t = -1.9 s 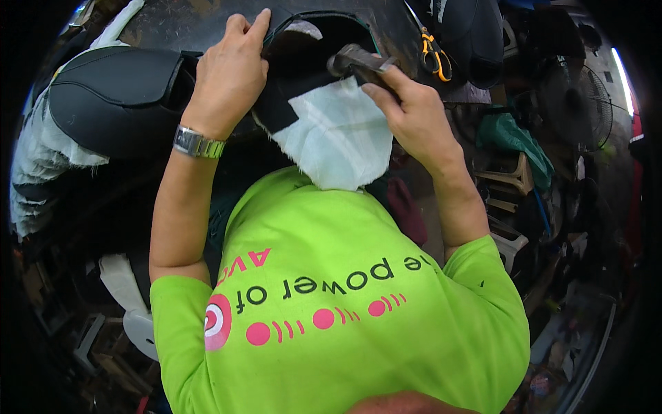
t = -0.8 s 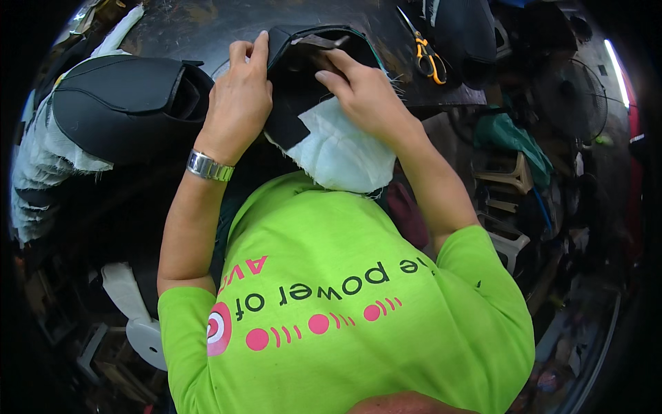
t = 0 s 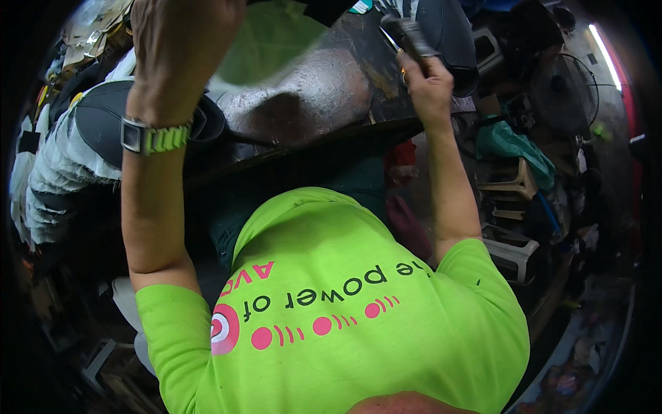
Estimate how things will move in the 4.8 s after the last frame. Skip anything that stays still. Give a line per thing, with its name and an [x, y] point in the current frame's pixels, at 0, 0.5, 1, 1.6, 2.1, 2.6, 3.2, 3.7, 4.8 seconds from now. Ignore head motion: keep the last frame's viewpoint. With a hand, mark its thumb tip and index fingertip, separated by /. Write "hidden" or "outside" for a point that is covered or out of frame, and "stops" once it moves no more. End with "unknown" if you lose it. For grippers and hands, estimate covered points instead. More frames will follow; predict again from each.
black shoe upper with white lining: [274, 26] [287, 78] [410, 21] [449, 49] [454, 41] [453, 55] stops
wooden-handled hammer: [413, 47] [375, 83] [389, 90] stops
orange and black scissors: [397, 50] [397, 50] [397, 50] [397, 50] [397, 50] [397, 50] [397, 50] [399, 50] [393, 63]
teal and black shoe upper: [361, 6] [361, 6] [361, 6] [361, 6] [361, 6] outside [313, 85] [300, 95] [304, 111]
left hand: outside [275, 165]/[297, 148] [271, 172]/[289, 159] [285, 179]/[302, 171] [280, 170]/[295, 157] [281, 190]/[293, 175] [288, 133]/[293, 111] [281, 144]/[284, 127] [286, 134]/[289, 116]
right hand: [398, 58]/[401, 44] [361, 90]/[368, 64] [425, 83]/[435, 71] [443, 98]/[459, 86] [441, 77]/[450, 66] [334, 2]/outside [312, 164]/[308, 136] [396, 70]/[401, 58] [395, 70]/[396, 51]

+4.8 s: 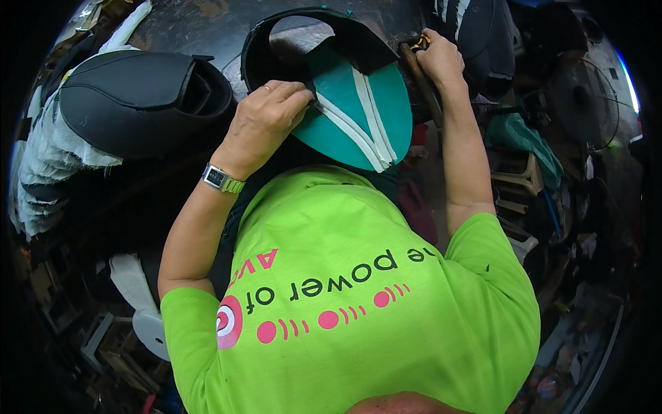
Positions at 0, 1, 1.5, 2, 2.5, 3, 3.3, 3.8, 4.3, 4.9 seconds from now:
orange and black scissors: [420, 42] [389, 144] [405, 159] [385, 163] [386, 164] [388, 162] [385, 161] [423, 139] [398, 143] [449, 70]
teal and black shoe upper: [329, 88] [321, 73] [337, 72] [345, 73] [342, 71] [341, 73] [339, 74] [349, 76] [306, 67] [308, 72]
left hand: [301, 109]/[307, 90] [300, 136]/[309, 110] [329, 134]/[328, 135] [337, 142]/[337, 140] [341, 143]/[342, 137] [337, 144]/[349, 124] [338, 144]/[348, 124] [332, 133]/[347, 121] [326, 109]/[338, 91] [282, 103]/[285, 84]
right hand: [422, 50]/[423, 30] [385, 177]/[392, 140] [404, 198]/[418, 158] [382, 203]/[400, 163] [381, 203]/[398, 165] [385, 199]/[404, 164] [377, 197]/[391, 163] [408, 174]/[418, 148] [416, 173]/[398, 141] [446, 96]/[449, 75]

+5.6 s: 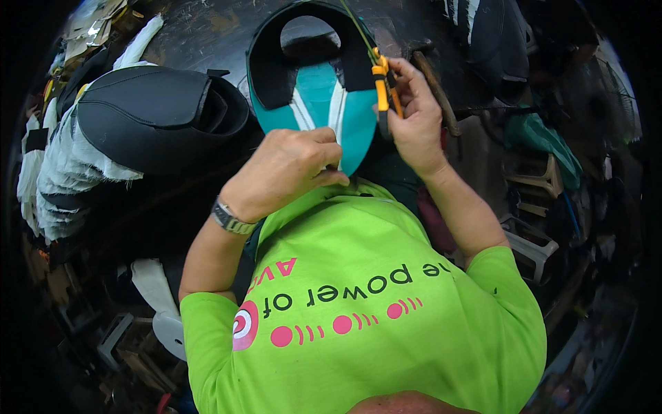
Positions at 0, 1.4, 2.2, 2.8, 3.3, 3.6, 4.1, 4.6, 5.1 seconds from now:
orange and black scissors: [379, 66] [373, 135] [387, 130] [389, 125] [444, 75] [425, 47] [416, 27] [375, 33] [427, 88]
teal and black shoe upper: [313, 91] [330, 71] [333, 70] [333, 72] [336, 81] [345, 86] [339, 90] [342, 100] [344, 101]
left hand: [331, 170]/[326, 157] [312, 101]/[308, 72] [301, 101]/[305, 87] [305, 106]/[309, 96] [311, 118]/[311, 106] [343, 43]/[346, 33] [353, 38]/[365, 32] [337, 61]/[337, 58] [337, 57]/[338, 57]
right hand: [381, 103]/[386, 59] [397, 140]/[374, 148] [414, 129]/[391, 142] [411, 134]/[392, 131] [438, 119]/[426, 78] [432, 79]/[437, 46] [409, 54]/[419, 25] [381, 60]/[383, 34] [439, 116]/[440, 79]

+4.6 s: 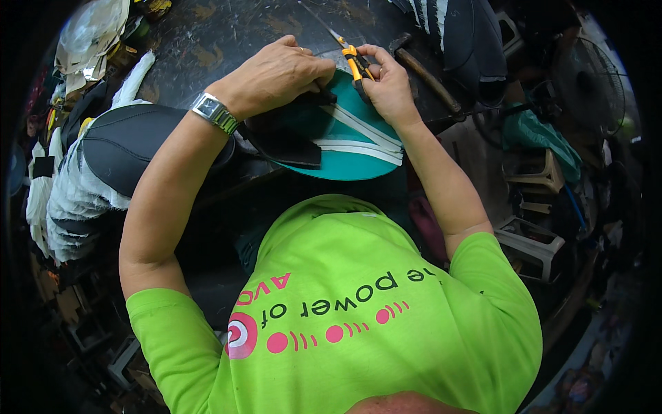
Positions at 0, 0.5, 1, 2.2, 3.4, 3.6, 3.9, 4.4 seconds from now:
orange and black scissors: [350, 54] [402, 102] [387, 114] [396, 118] [400, 119] [401, 120] [430, 131] [331, 4]
left hand: [314, 87]/[313, 84] [315, 82]/[316, 82] [321, 80]/[323, 76] [333, 84]/[334, 81] [316, 90]/[348, 73] [316, 90]/[352, 72] [307, 50]/[340, 21] [139, 91]/[134, 78]
right hand: [358, 80]/[357, 53] [417, 129]/[414, 91] [410, 137]/[400, 106] [422, 141]/[403, 108] [423, 142]/[410, 112] [424, 146]/[412, 115] [440, 153]/[434, 116] [348, 20]/[342, 2]

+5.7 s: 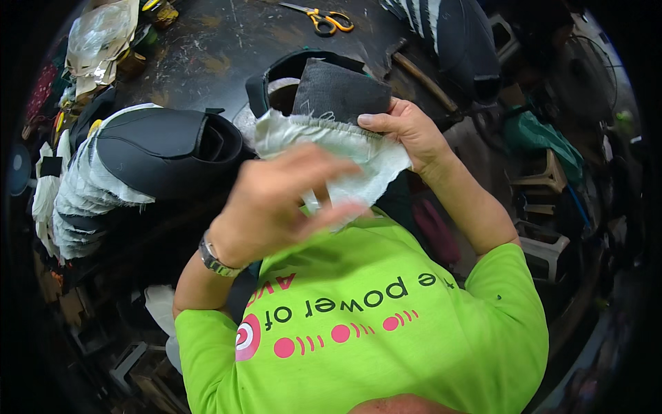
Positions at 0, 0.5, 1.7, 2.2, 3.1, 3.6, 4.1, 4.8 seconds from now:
white lining with black tongue: [336, 135] [402, 130] [322, 138] [334, 159] [329, 128] stops
left hand: [337, 186]/[342, 143] [331, 197]/[315, 129] [301, 144]/[303, 122] [295, 176]/[297, 166] [296, 118]/[303, 105] [288, 123]/[294, 110] stops
right hand: [357, 117]/[344, 102] [414, 120]/[405, 102] [354, 147]/[350, 122] [371, 154]/[378, 149] [353, 102]/[339, 91] [357, 98]/[346, 89] [351, 99]/[345, 92] [350, 98]/[342, 93]

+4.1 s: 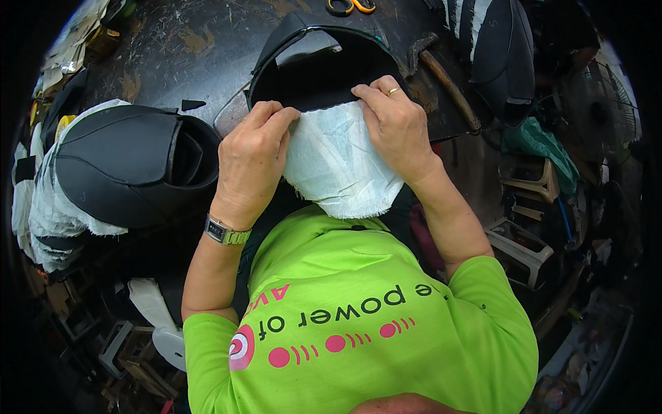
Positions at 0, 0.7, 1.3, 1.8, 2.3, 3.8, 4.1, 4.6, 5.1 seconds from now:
white lining with black tongue: [336, 140] [335, 140] [347, 147] [358, 149] [363, 149] [350, 176] stops
left hand: [284, 127]/[291, 112] [286, 127]/[291, 112] [317, 136]/[332, 106] [346, 126]/[351, 87] [368, 151]/[356, 90] [374, 147]/[359, 122] [372, 146]/[360, 129] [356, 147]/[354, 137] [356, 153]/[360, 140]
right hand: [365, 100]/[359, 90] [364, 99]/[355, 91] [366, 96]/[365, 74] [389, 102]/[393, 71] [396, 96]/[396, 68] [390, 127]/[398, 85] [405, 142]/[385, 87] [414, 137]/[388, 92] [389, 104]/[392, 66]

